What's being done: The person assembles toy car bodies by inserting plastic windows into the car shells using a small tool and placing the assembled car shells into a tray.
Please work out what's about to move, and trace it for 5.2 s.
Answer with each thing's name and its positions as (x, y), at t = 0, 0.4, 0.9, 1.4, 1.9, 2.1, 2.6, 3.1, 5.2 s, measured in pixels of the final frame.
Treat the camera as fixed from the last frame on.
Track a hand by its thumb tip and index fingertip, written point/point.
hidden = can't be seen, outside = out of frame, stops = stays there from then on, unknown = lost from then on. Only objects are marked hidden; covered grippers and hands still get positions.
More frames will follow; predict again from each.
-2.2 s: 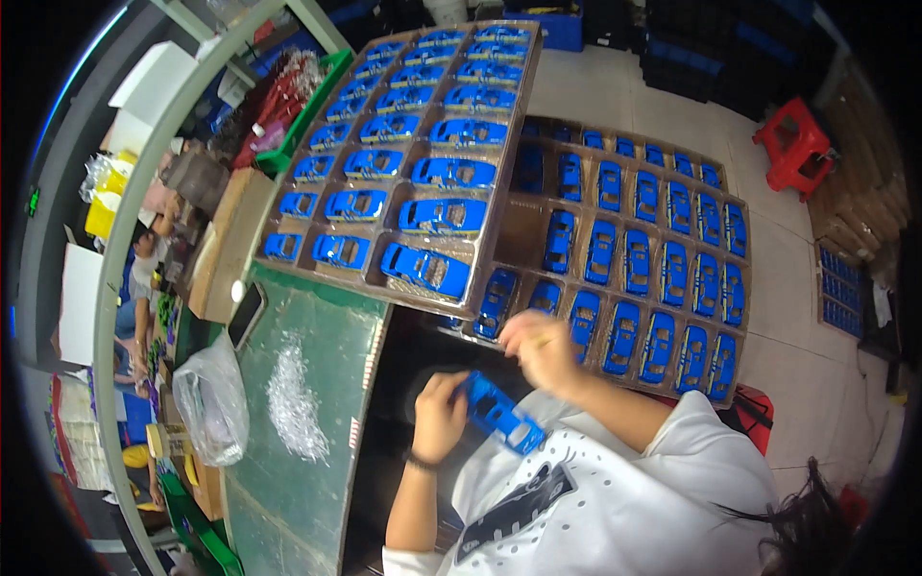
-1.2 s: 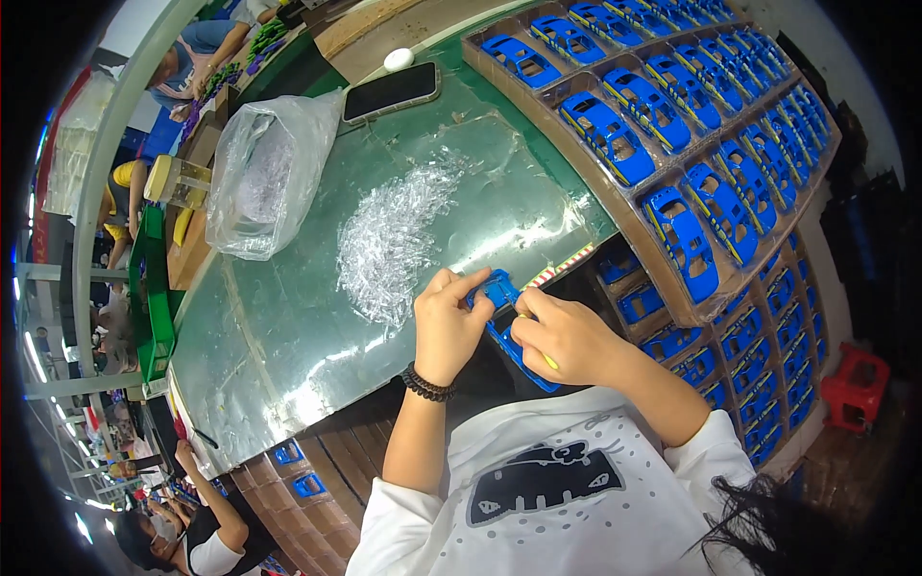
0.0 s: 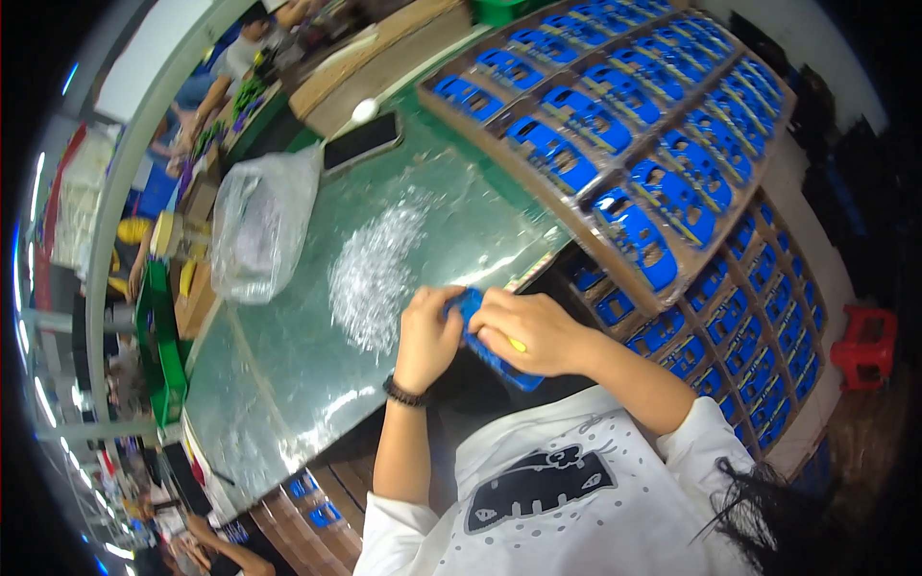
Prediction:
blue toy car shell: (493, 340) (656, 337) (663, 244) hidden hidden hidden hidden hidden hidden
blue toy car shell: (643, 287) (643, 287) (622, 315) (597, 344) (571, 374) (454, 421) (388, 469) (447, 421) (562, 375)
small yellow-handled tool: (516, 343) (695, 343) (628, 346) (579, 348) (599, 409) (542, 423) (405, 329) (459, 349) (594, 365)
left hand: (455, 317)/(463, 293) (624, 387)/(636, 378) (650, 268)/(654, 262) (577, 376)/(578, 356) (529, 436)/(523, 397) (455, 459)/(442, 397) (375, 475)/(367, 446) (439, 424)/(405, 387) (560, 376)/(566, 345)
right hand: (494, 340)/(484, 335) (685, 322)/(680, 311) (587, 346)/(587, 331) (574, 344)/(585, 335) (559, 400)/(584, 385) (503, 435)/(505, 433) (397, 341)/(408, 333) (437, 368)/(432, 359) (565, 380)/(575, 348)

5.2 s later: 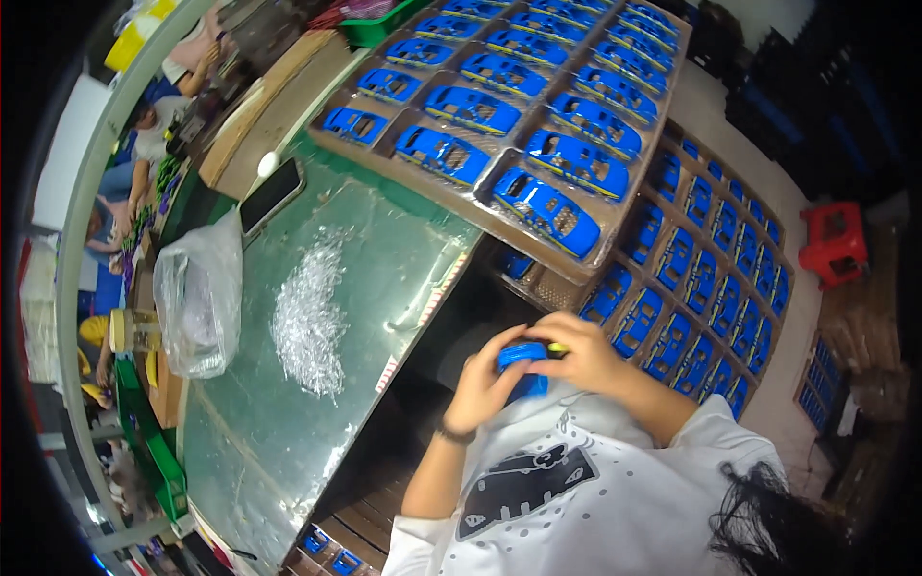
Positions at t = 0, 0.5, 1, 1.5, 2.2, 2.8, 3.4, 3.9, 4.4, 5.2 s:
blue toy car shell: (524, 366) (554, 299) stops
blue toy car shell: (605, 295) (602, 299) (591, 363) (393, 496) (424, 463) (445, 432) (436, 422) (420, 414) (419, 393) (595, 315)
small yellow-handled tool: (556, 347) (586, 335) (670, 369) (359, 349) (361, 332) (426, 370) (405, 378) (391, 362) (400, 336) (632, 262)
left hand: (524, 366)/(522, 333) (556, 285)/(557, 271) (536, 326)/(547, 297) (379, 499)/(371, 472) (418, 471)/(367, 435) (431, 441)/(400, 407) (420, 430)/(397, 396) (404, 423)/(374, 390) (399, 401)/(370, 371) (577, 327)/(603, 319)
right hand: (529, 369)/(532, 334) (574, 346)/(586, 323) (651, 349)/(645, 331) (356, 361)/(359, 354) (373, 346)/(374, 336) (413, 393)/(418, 382) (403, 384)/(408, 375) (395, 368)/(394, 358) (390, 353)/(391, 338) (620, 268)/(629, 254)

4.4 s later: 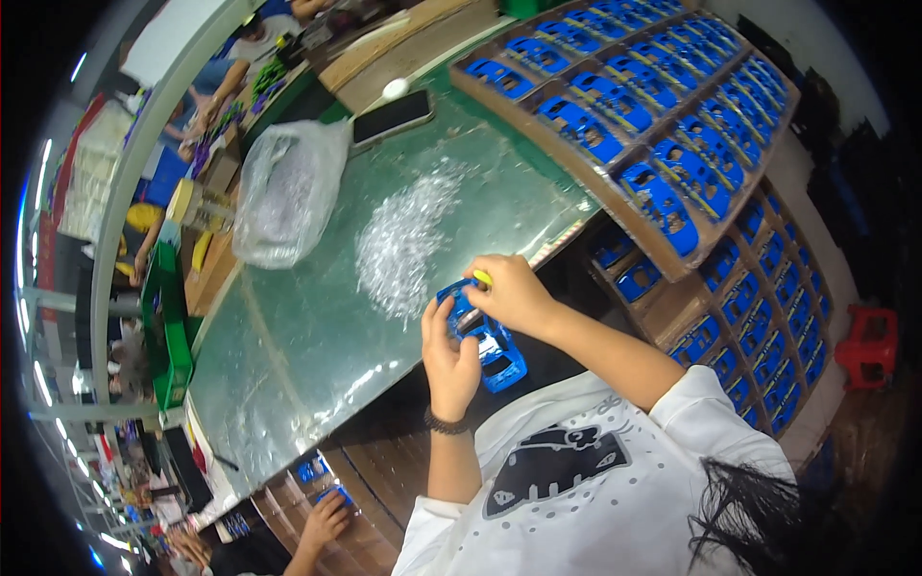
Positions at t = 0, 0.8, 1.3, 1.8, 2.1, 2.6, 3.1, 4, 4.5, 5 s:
blue toy car shell: (483, 336) (647, 318) (657, 311) stops
blue toy car shell: hidden (697, 263) (586, 397) (388, 457) (431, 421) (480, 377) (487, 372) (535, 329) (549, 344) (668, 275)
small yellow-handled tool: (481, 276) (689, 280) (572, 302) (393, 330) (397, 276) (472, 320) (481, 326) (496, 301) (577, 317) hidden
left hand: (461, 338)/(443, 301) (629, 325)/(653, 324) (604, 434)/(584, 335) (370, 463)/(365, 438) (423, 424)/(389, 400) (469, 378)/(430, 340) (472, 375)/(436, 343) (486, 341)/(489, 324) (511, 337)/(534, 304) (659, 320)/(664, 314)
right hand: (467, 290)/(472, 276) (679, 282)/(688, 272) (638, 380)/(630, 360) (402, 340)/(399, 330) (398, 283)/(388, 277) (458, 336)/(470, 325) (468, 331)/(476, 323) (503, 313)/(502, 304) (544, 329)/(570, 323) (711, 281)/(714, 280)

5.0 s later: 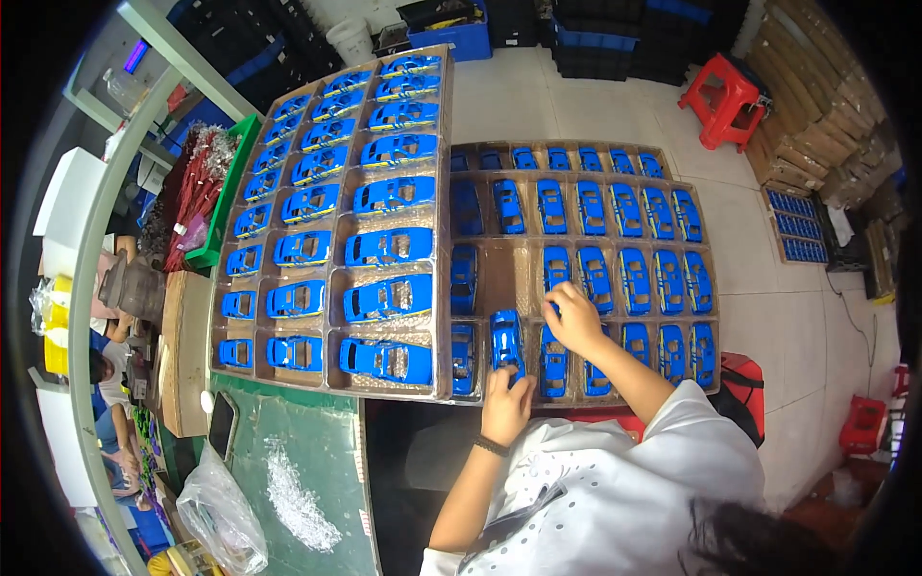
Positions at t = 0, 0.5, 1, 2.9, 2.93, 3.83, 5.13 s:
blue toy car shell: (506, 347) (511, 288) (466, 347) hidden hidden hidden hidden
blue toy car shell: (507, 206) (508, 208) (528, 472) (422, 573) (422, 571) (418, 568) (529, 245)
left hand: (531, 388)/(531, 380) (528, 321)/(528, 314) (586, 478)/(499, 422) (430, 568)/(401, 557) (431, 567)/(400, 556) (426, 565)/(391, 554) (547, 278)/(548, 258)
right hand: (546, 309)/(549, 303) (504, 244)/(512, 238) (576, 429)/(551, 403) (394, 544)/(395, 537) (396, 543)/(396, 537) (388, 542)/(384, 530) (553, 268)/(551, 240)

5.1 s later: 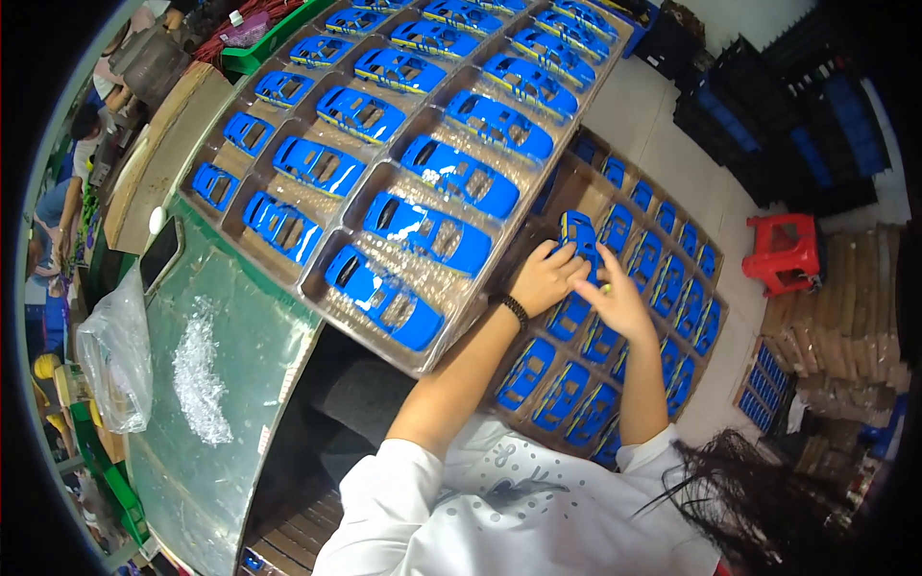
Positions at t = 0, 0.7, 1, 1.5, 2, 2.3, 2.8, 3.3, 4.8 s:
blue toy car shell: (579, 245) (572, 210) hidden hidden hidden hidden hidden hidden (580, 203)
blue toy car shell: (615, 230) (619, 258) (547, 341) (281, 557) (288, 536) (287, 515) (286, 494) (286, 489) (575, 312)
small yellow-handled tool: (605, 288) hidden hidden hidden hidden hidden (233, 390) hidden hidden
left hand: (571, 284)/(585, 268) (572, 238)/(565, 227) (611, 272)/(609, 266) (260, 569)/(247, 517) (263, 520)/(278, 496) (264, 501)/(252, 474) (265, 478)/(248, 454) (271, 471)/(256, 454) (528, 360)/(532, 342)
right hand: (582, 280)/(594, 254) (606, 275)/(620, 276) (643, 315)/(637, 302) (296, 476)/(283, 444) (220, 394)/(224, 386) (219, 388)/(220, 383) (225, 424)/(232, 419) (265, 450)/(266, 444) (560, 343)/(567, 304)

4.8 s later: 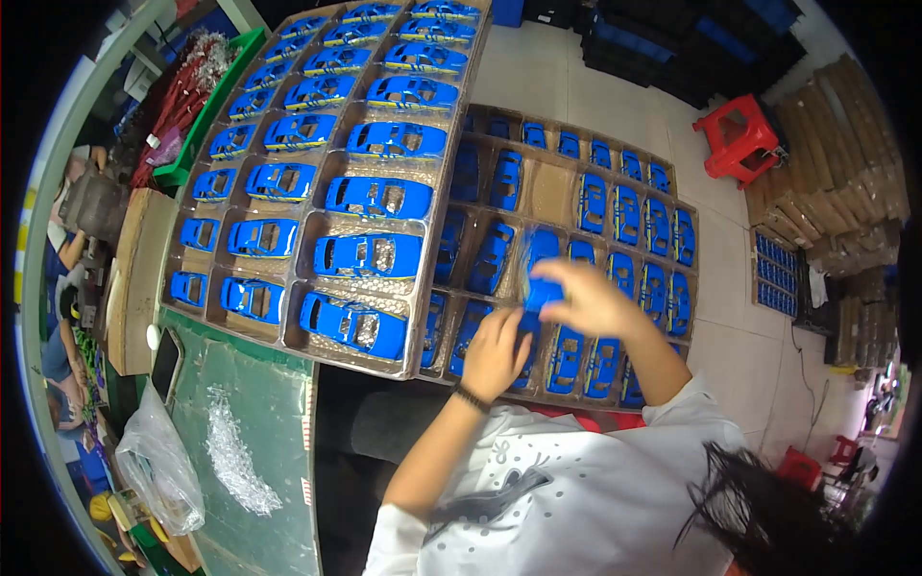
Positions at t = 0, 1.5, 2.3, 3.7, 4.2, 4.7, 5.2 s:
blue toy car shell: hidden (376, 564) (366, 522) (353, 514) (345, 524) stops
small yellow-handled tool: hidden hidden (323, 502) (308, 484) (359, 523) (381, 516) (365, 516)
left hand: (522, 340)/(518, 322) outside/(350, 546) (356, 525)/(327, 516) (344, 522)/(320, 508) (340, 526)/(312, 515) (347, 524)/(315, 514) (338, 521)/(309, 511)
right hand: (542, 313)/(533, 275) (276, 447)/(276, 440) (323, 506)/(315, 505) (309, 498)/(302, 488) (345, 524)/(339, 522) (361, 521)/(357, 517) (346, 519)/(339, 517)

